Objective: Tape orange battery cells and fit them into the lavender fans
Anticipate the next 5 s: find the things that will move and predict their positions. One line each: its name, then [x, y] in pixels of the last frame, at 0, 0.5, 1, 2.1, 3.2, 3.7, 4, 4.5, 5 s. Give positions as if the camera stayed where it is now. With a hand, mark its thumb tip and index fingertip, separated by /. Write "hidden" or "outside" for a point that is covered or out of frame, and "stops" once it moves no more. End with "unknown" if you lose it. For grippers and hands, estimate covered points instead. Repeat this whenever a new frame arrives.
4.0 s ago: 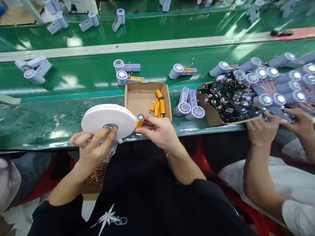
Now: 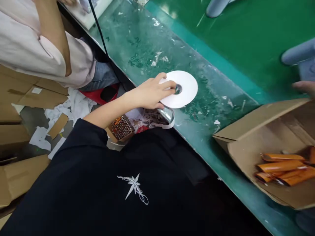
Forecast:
white tape roll: [177, 89] [258, 57] [244, 73] [266, 120] [214, 93] stops
left hand: [165, 108]/[176, 94] [201, 105]/[243, 84] [198, 106]/[236, 80] [210, 125]/[272, 140] outside outside outside outside outside

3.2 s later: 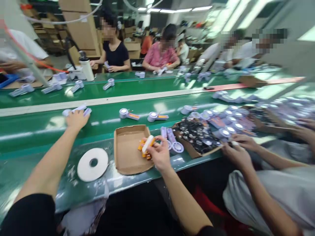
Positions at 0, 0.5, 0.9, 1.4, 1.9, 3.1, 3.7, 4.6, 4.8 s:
white tape roll: [93, 164] [93, 164] [93, 164] [93, 164] [93, 164] [93, 164] [89, 159] [92, 161] [95, 171]
orange battery cell: [149, 145] [145, 147] [141, 147] [137, 148] [123, 119] hidden [117, 125] stops
lavender handheld fan: [84, 113] [93, 115] [99, 117] [102, 117] [102, 117] [110, 115] [115, 123] stops
left hand: [91, 114]/[84, 119] [101, 115]/[94, 115] [109, 113]/[103, 111] [107, 118]/[103, 120] [104, 113]/[104, 115] [112, 110]/[109, 107] [91, 177]/[91, 165] [99, 174]/[93, 163] [100, 186]/[97, 172]
right hand: [145, 148]/[153, 139] [136, 153]/[141, 141] [134, 153]/[135, 138] [133, 155]/[134, 142] [126, 128]/[130, 117] [133, 116]/[130, 115] [124, 179]/[121, 169] [137, 144]/[135, 143] [136, 142]/[133, 134]

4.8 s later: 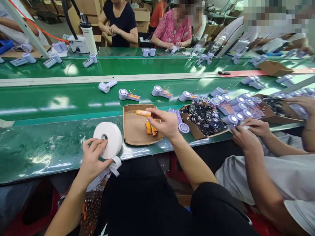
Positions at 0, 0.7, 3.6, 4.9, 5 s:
white tape roll: [107, 140] [116, 141] [107, 127] stops
orange battery cell: [143, 113] [143, 134] [152, 119] hidden hidden
lavender handheld fan: [107, 86] [107, 86] hidden [131, 98] [134, 97]
left hand: [111, 153]/[109, 141] [116, 153]/[123, 142] unknown
right hand: [147, 117]/[145, 109] [140, 146]/[134, 129] [145, 126]/[143, 118] [134, 102]/[133, 100] [137, 99]/[136, 97]

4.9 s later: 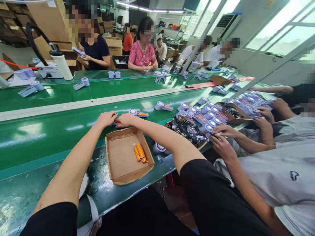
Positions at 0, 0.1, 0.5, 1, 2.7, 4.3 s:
white tape roll: [84, 185] [84, 185] [84, 185] [84, 185] hidden [113, 199]
orange battery cell: [143, 114] [143, 114] [147, 114] [149, 112] [170, 109] [170, 109]
orange battery cell: hidden hidden [125, 122] [130, 120] [155, 114] [155, 114]
lavender handheld fan: [137, 113] [137, 113] [141, 113] [144, 112] [166, 108] [166, 108]
lavender handheld fan: [114, 123] [117, 122] [120, 122] [125, 120] [151, 113] [151, 113]
left hand: [116, 116]/[116, 116] [118, 117]/[117, 117] [123, 122]/[121, 121] [126, 123]/[123, 121] unknown
right hand: [117, 127]/[117, 124] [120, 124]/[119, 121] [143, 112]/[144, 110] [143, 113]/[145, 112] [138, 148]/[136, 145] [137, 174]/[139, 161]

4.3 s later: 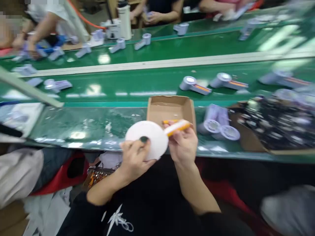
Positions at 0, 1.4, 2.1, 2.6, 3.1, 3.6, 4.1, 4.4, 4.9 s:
white tape roll: [146, 140] [103, 125] [103, 125] [103, 125] [103, 125] [103, 125] [111, 130] [109, 130] [130, 127]
orange battery cell: [177, 128] [215, 103] [173, 79] [172, 88] [175, 88] [189, 86] [209, 83] stops
orange battery cell: hidden [170, 119] [170, 119] [170, 119] [170, 119] [170, 119] [167, 119] [168, 113] [162, 130]
lavender handheld fan: [211, 121] hidden [164, 90] [167, 89] [170, 88] [174, 85] [203, 79] stops
right hand: [175, 128]/[179, 122] [212, 103]/[216, 93] [170, 82]/[171, 74] [170, 90]/[169, 85] [173, 90]/[171, 85] [175, 87]/[172, 87] [171, 124]/[166, 118] [165, 115]/[160, 110] [159, 137]/[158, 124]

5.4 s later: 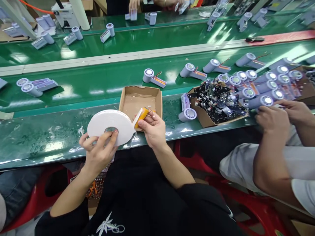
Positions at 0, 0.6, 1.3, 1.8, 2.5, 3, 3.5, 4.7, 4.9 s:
white tape roll: [111, 128] [82, 133] stops
shallow cardboard tray: [141, 107] [141, 107] [135, 107] [132, 113] stops
orange battery cell: [141, 119] [215, 96] [224, 140] [206, 132] [132, 71] [134, 80] [132, 77] [144, 82] [144, 82]
orange battery cell: [152, 114] [152, 114] [152, 114] [152, 114] [152, 114] [152, 114] [152, 114] [132, 133] [129, 130]
lavender handheld fan: [187, 109] [187, 109] [190, 101] [127, 72] [126, 80] [128, 80] [129, 75] [138, 80] [138, 80]
left hand: [114, 141]/[119, 131] [91, 146]/[86, 132] [187, 114]/[178, 108] [120, 79]/[123, 76] [126, 77]/[127, 79] [130, 76]/[131, 79] [130, 73]/[133, 69] [119, 133]/[120, 131] [127, 139]/[129, 137]
right hand: [137, 122]/[141, 111] [214, 100]/[224, 89] [220, 140]/[230, 134] [202, 133]/[206, 125] [132, 74]/[128, 66] [135, 84]/[133, 82] [136, 82]/[137, 82] [134, 140]/[129, 139] [135, 134]/[129, 130]

